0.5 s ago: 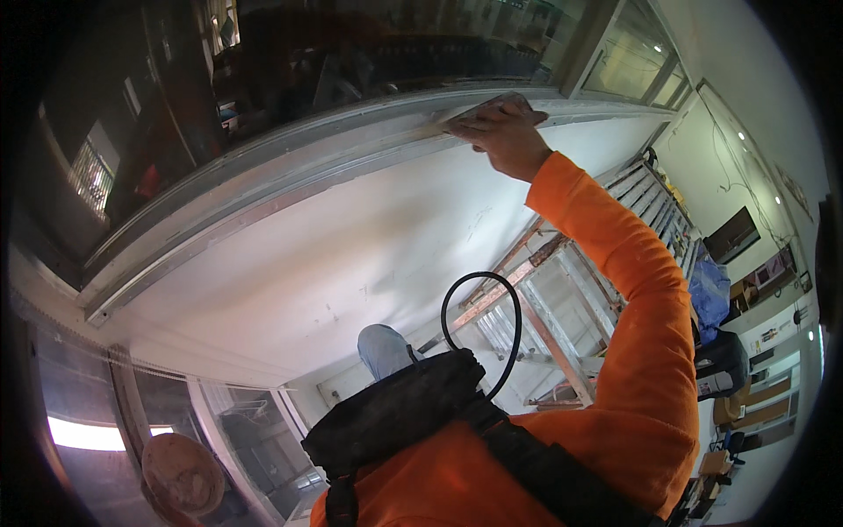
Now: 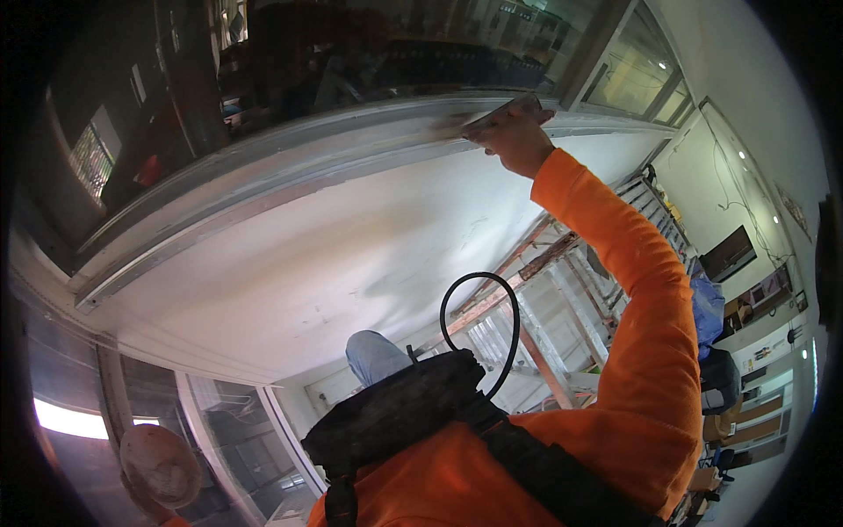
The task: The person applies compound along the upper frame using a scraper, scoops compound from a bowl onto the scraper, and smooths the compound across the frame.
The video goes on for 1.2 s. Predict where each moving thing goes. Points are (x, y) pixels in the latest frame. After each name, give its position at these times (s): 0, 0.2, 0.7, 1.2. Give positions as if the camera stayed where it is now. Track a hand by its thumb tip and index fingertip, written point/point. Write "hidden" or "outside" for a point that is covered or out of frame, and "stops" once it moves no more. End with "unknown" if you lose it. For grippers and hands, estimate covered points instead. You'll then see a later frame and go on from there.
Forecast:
flat metal scraper: (501, 116) (524, 111) (465, 118) (481, 113)
right hand: (493, 146)/(469, 132) (525, 135)/(497, 129) (475, 134)/(448, 131) (496, 123)/(469, 122)

